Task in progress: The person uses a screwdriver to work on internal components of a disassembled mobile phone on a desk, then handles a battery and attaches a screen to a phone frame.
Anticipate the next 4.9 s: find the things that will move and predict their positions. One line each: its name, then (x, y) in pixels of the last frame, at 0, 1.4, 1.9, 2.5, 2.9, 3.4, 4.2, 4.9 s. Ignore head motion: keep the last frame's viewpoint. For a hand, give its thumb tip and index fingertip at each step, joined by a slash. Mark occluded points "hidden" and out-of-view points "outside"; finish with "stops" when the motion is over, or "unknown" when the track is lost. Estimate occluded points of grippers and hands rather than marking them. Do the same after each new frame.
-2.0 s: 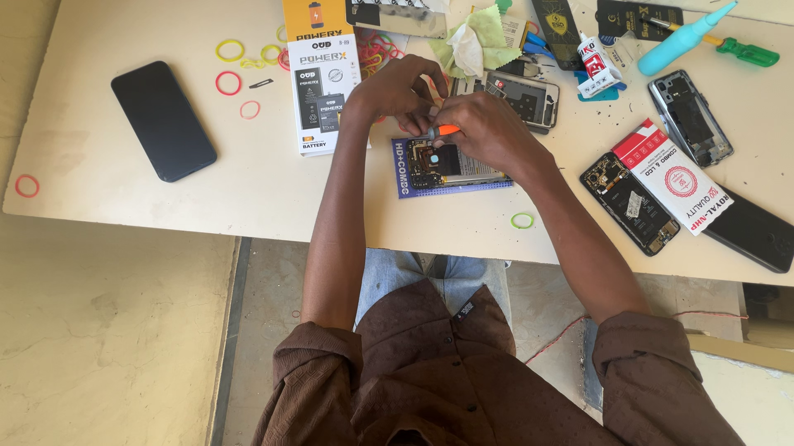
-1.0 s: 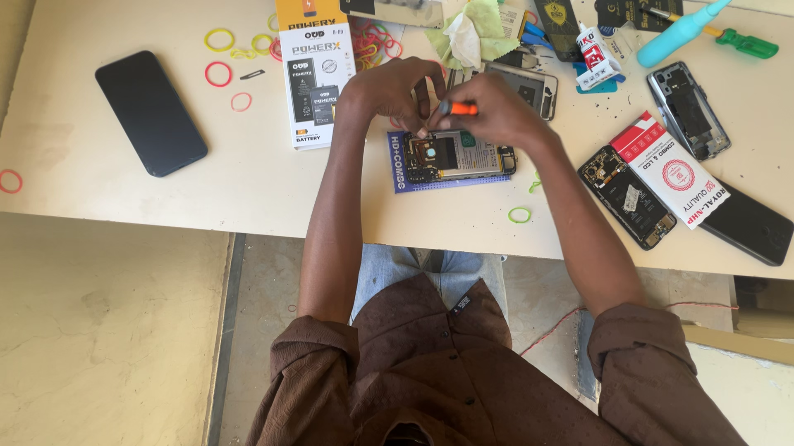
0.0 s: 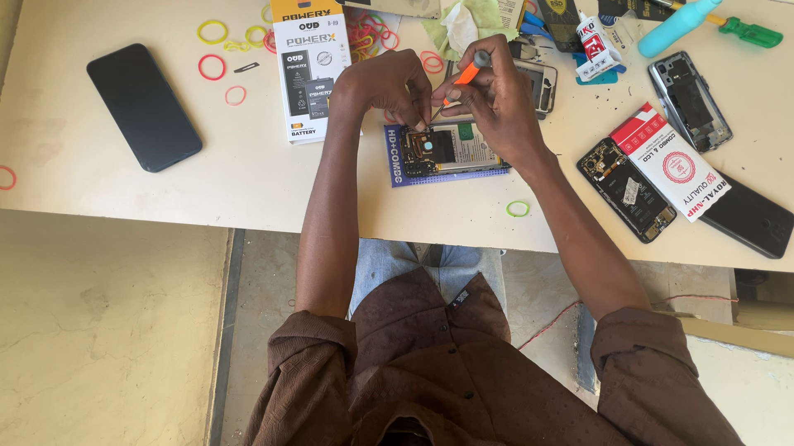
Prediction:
orange-handled screwdriver: (460, 83) (438, 87) (437, 87) (438, 92) stops
left hand: (416, 130)/(423, 119) (416, 128)/(413, 112) (414, 128)/(414, 114) (418, 125)/(414, 107) (412, 121)/(407, 106) (414, 125)/(414, 112) (418, 125)/(412, 95) (412, 125)/(412, 112)
right hand: (457, 81)/(469, 66) (418, 104)/(430, 53) (430, 101)/(424, 59) (426, 106)/(414, 50) (418, 113)/(412, 59) (425, 100)/(426, 50) (426, 107)/(414, 73) (420, 105)/(422, 61)

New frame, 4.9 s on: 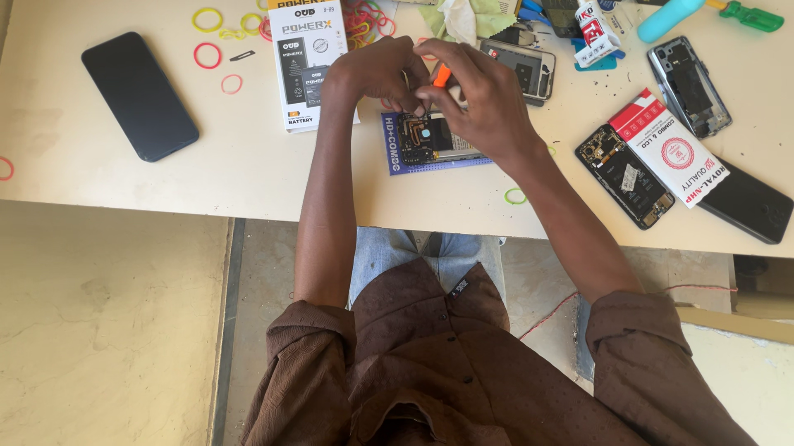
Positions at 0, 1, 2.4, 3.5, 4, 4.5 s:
right hand: (421, 92)/(423, 45) (425, 86)/(429, 43) (427, 95)/(416, 27) (411, 102)/(420, 35) (433, 87)/(423, 39) (427, 78)/(432, 32)

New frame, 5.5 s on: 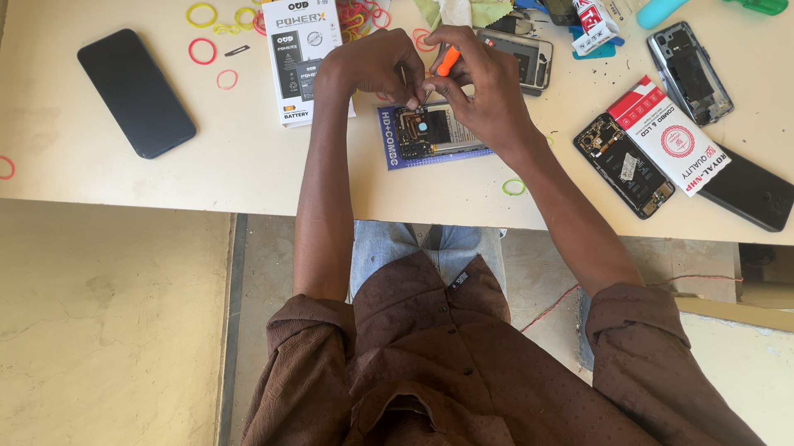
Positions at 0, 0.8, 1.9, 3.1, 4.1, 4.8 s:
orange-handled screwdriver: (444, 67) (455, 62) (457, 60) (461, 82) (485, 68) (495, 70)
left hand: (410, 108)/(415, 96) (407, 108)/(416, 99) (408, 107)/(418, 96) (407, 108)/(416, 77) (430, 67)/(435, 20) (441, 55)/(441, 45)
right hand: (429, 76)/(432, 38) (431, 68)/(449, 26) (441, 65)/(456, 20) (439, 94)/(437, 85) (442, 67)/(449, 52) (451, 58)/(457, 51)

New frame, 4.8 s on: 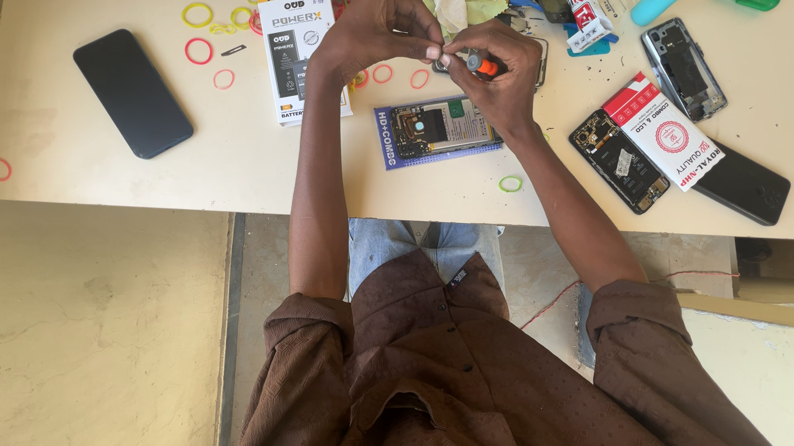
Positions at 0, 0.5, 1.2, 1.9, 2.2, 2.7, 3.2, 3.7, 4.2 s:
orange-handled screwdriver: (489, 68) (487, 71) (485, 71) (476, 78) (455, 100) (450, 108) (450, 108) (451, 105) (446, 109)
tiny metal bracket: (442, 53) (438, 50) (442, 47) (428, 79) (422, 91) (414, 110) stops
left hand: (436, 54)/(435, 44) (436, 51)/outside (437, 51)/(436, 10) (424, 40)/(416, 15) (412, 69)/(404, 49) (401, 99)/(408, 64) (398, 110)/(408, 73) stops
right hand: (446, 57)/(451, 50) (453, 59)/(445, 47) (449, 48)/(453, 40) (440, 67)/(442, 62) (442, 104)/(427, 92) (422, 118)/(424, 106) (430, 118)/(424, 105) (432, 114)/(425, 103) (419, 119)/(424, 108)

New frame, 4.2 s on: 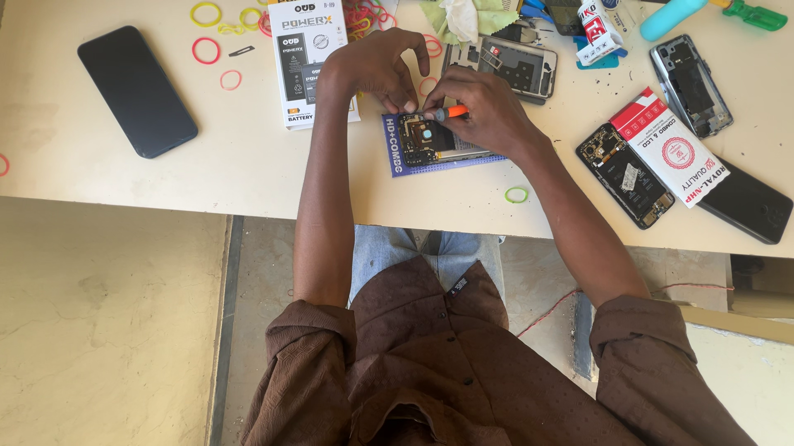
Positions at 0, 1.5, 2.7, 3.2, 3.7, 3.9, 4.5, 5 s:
orange-handled screwdriver: (457, 110) (474, 88) (454, 93) (456, 97) (457, 93) (456, 91) (454, 88) (460, 96)
tiny metal bracket: (421, 114) (434, 87) (418, 110) stops
left hand: (410, 109)/(421, 72) (430, 92)/(430, 48) (407, 113)/(420, 69) stops
right hand: (429, 120)/(435, 108) (443, 91)/(445, 82) (430, 112)/(431, 96) (441, 114)/(431, 100) (430, 115)/(426, 100) (430, 116)/(431, 100) (430, 116)/(432, 101) (441, 114)/(428, 103)

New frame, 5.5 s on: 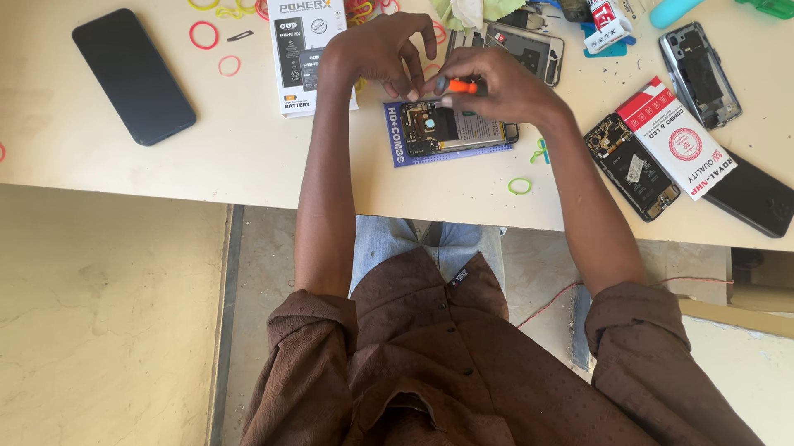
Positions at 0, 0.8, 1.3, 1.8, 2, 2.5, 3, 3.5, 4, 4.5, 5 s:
orange-handled screwdriver: (462, 87) (460, 85) (455, 82) (443, 91) (441, 92) (461, 65) (462, 75) (500, 39) (489, 50) (480, 59) (480, 58)
tiny metal bracket: (421, 105) (425, 105) (422, 106) (423, 105) (423, 105) (423, 104) (432, 93) (448, 44) (443, 52) (436, 73) (436, 68)
left hand: (409, 96)/(426, 50) (413, 100)/(427, 57) (411, 107)/(424, 60) (413, 108)/(430, 58) (411, 109)/(432, 58) (415, 99)/(428, 55) (425, 90)/(436, 50) (437, 49)/(434, 39) (439, 47)/(436, 40) (432, 66)/(426, 23) (430, 77)/(430, 18)
right hand: (445, 111)/(433, 91) (434, 109)/(440, 89) (430, 110)/(434, 96) (431, 111)/(426, 92) (437, 113)/(437, 96) (446, 82)/(456, 66) (447, 93)/(452, 75) (455, 53)/(462, 41) (454, 59)/(457, 46) (447, 74)/(451, 61) (446, 68)/(447, 52)

